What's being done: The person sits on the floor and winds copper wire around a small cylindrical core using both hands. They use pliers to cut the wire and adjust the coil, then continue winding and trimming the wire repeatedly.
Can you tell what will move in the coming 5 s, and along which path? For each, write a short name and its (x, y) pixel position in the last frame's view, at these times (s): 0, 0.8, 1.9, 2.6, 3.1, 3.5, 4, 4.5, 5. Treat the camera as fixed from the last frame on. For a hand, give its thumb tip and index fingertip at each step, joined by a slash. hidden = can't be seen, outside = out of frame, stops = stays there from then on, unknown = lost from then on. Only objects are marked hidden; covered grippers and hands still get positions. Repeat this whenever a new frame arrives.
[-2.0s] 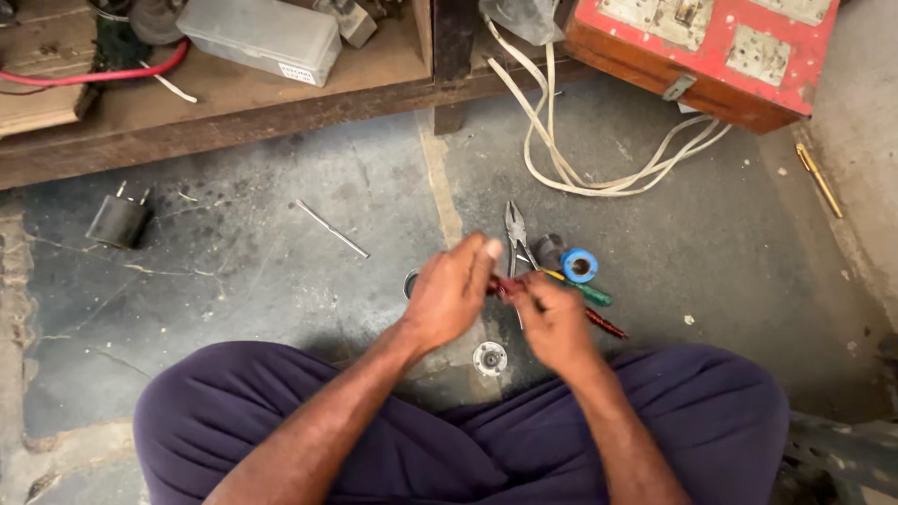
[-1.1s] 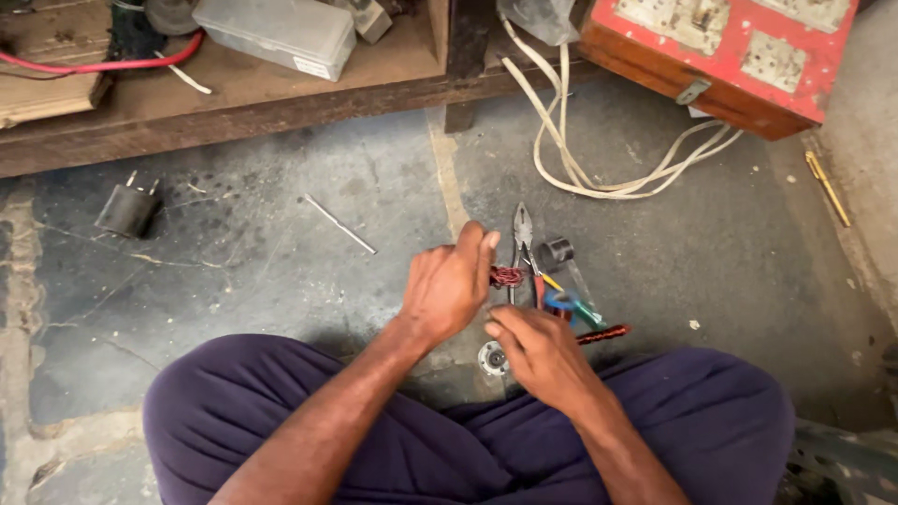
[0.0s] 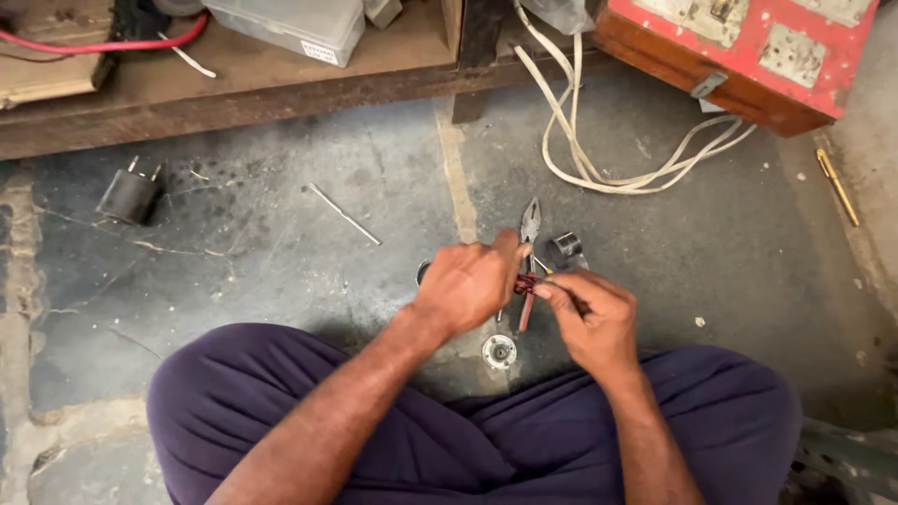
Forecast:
bundle of wound copper wire: (523, 285) (544, 260) (465, 187) (24, 157) (31, 139) (39, 120) (507, 241) (495, 227) (509, 272)
blue spool of copper wire: hidden (539, 326) (541, 253) (873, 267) (874, 267) (878, 248) (841, 180) stops
left hand: (524, 267)/(503, 259) (536, 254)/(530, 249) (491, 200)/(484, 185) outside outside/(8, 220) (24, 103)/(53, 114) (530, 253)/(526, 242) (485, 192)/(475, 218) (520, 237)/(486, 243)
right hand: (541, 290)/(545, 284) (530, 279)/(523, 282) (538, 265)/(542, 244) (895, 250)/(871, 262) (887, 248)/(865, 257) outside/(879, 264) (520, 313)/(521, 261) (487, 314)/(474, 303) (533, 299)/(530, 285)

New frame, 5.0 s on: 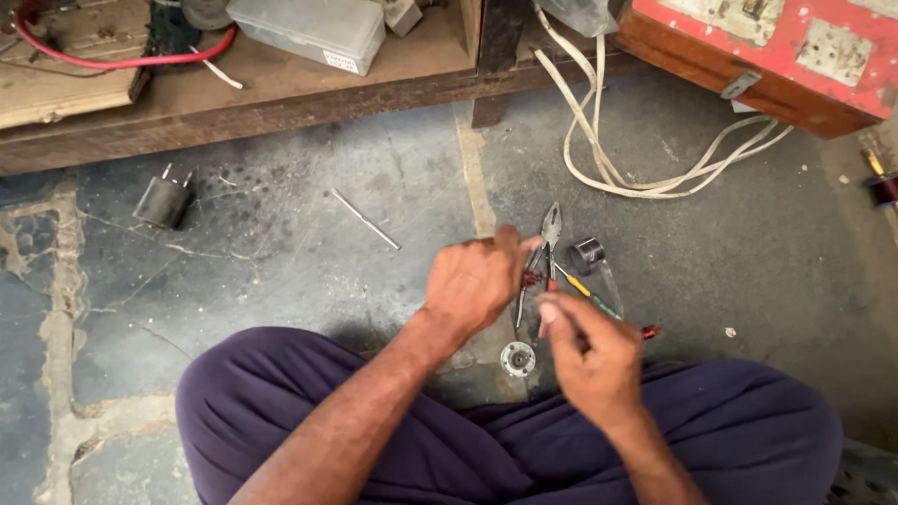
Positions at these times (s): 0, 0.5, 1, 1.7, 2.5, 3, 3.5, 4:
bundle of wound copper wire: (528, 279) (518, 280) (556, 324) (552, 324) (535, 313) (540, 328) (518, 301) (533, 310)
blue spool of copper wire: (884, 189) (884, 189) (884, 189) (878, 161) (822, 145) (791, 136) stops
left hand: (539, 243)/(504, 249) (510, 224)/(499, 253) (566, 283)/(540, 294) (558, 283)/(544, 301) (541, 260)/(523, 281) (549, 282)/(528, 289) (518, 248)/(499, 264) (537, 256)/(520, 285)
right hand: (552, 308)/(549, 293) (515, 323)/(513, 313) (568, 295)/(565, 285) (561, 282)/(556, 288) (538, 304)/(528, 308) (557, 311)/(556, 304) (507, 350)/(509, 345) (541, 301)/(538, 297)

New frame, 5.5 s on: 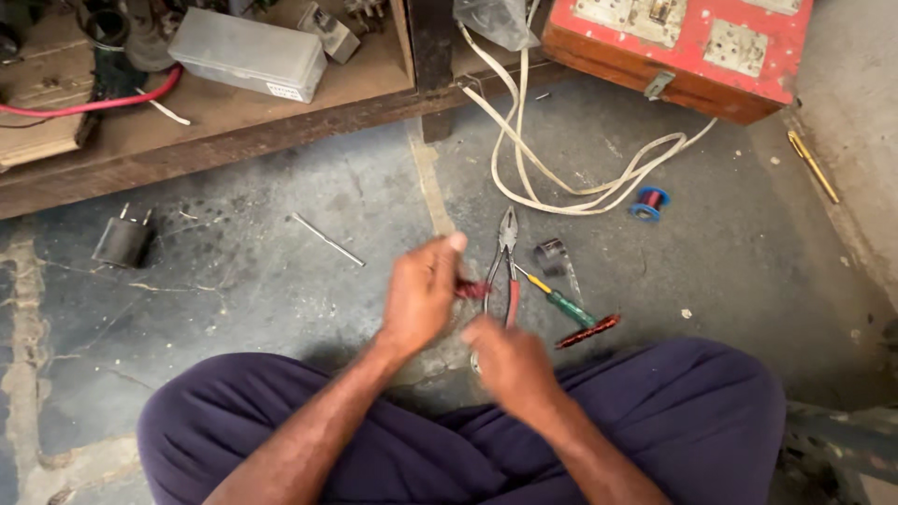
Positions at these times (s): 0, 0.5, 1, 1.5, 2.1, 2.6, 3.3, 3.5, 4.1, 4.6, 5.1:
bundle of wound copper wire: (471, 290) (495, 329) (493, 334) (464, 296) (459, 282) (467, 298) (472, 294) (482, 313) (482, 289) (502, 304) (548, 280)
blue spool of copper wire: (650, 203) (643, 201) (617, 225) (574, 240) (553, 289) (549, 305) (538, 341) (528, 343) (498, 348) (487, 343) (493, 338)
left hand: (459, 239)/(461, 270) (500, 284)/(497, 303) (500, 291)/(492, 296) (462, 248)/(451, 266) (447, 235)/(440, 258) (461, 245)/(458, 279) (449, 244)/(456, 265) (482, 265)/(464, 278) (456, 239)/(477, 275) (492, 257)/(491, 290) (504, 300)/(500, 296)
right hand: (472, 334)/(471, 323) (520, 302)/(512, 293) (523, 307)/(522, 307) (476, 339)/(479, 337) (463, 351)/(464, 344) (468, 339)/(467, 333) (465, 342)/(466, 334) (471, 352)/(472, 343) (492, 311)/(490, 300) (495, 313)/(499, 288) (547, 285)/(555, 269)

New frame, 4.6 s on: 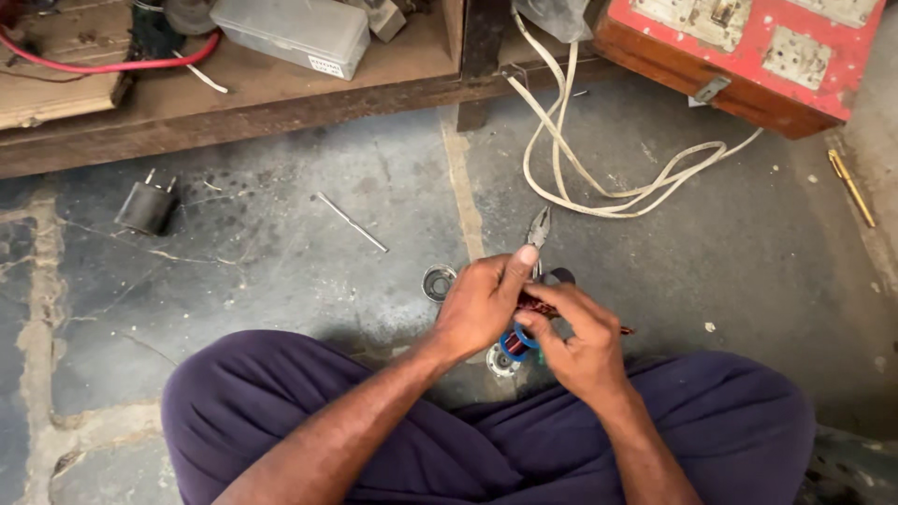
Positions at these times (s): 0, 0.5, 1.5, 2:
bundle of wound copper wire: (536, 303) (585, 283) (630, 300) (612, 270)
blue spool of copper wire: (518, 341) (525, 336) (539, 325) (526, 301)
left hand: (531, 254)/(523, 287) (537, 299)/(532, 294) (554, 354)/(568, 306) (543, 331)/(544, 281)
right hand: (528, 311)/(534, 286) (584, 287)/(594, 272) (667, 273)/(653, 257) (602, 273)/(593, 256)

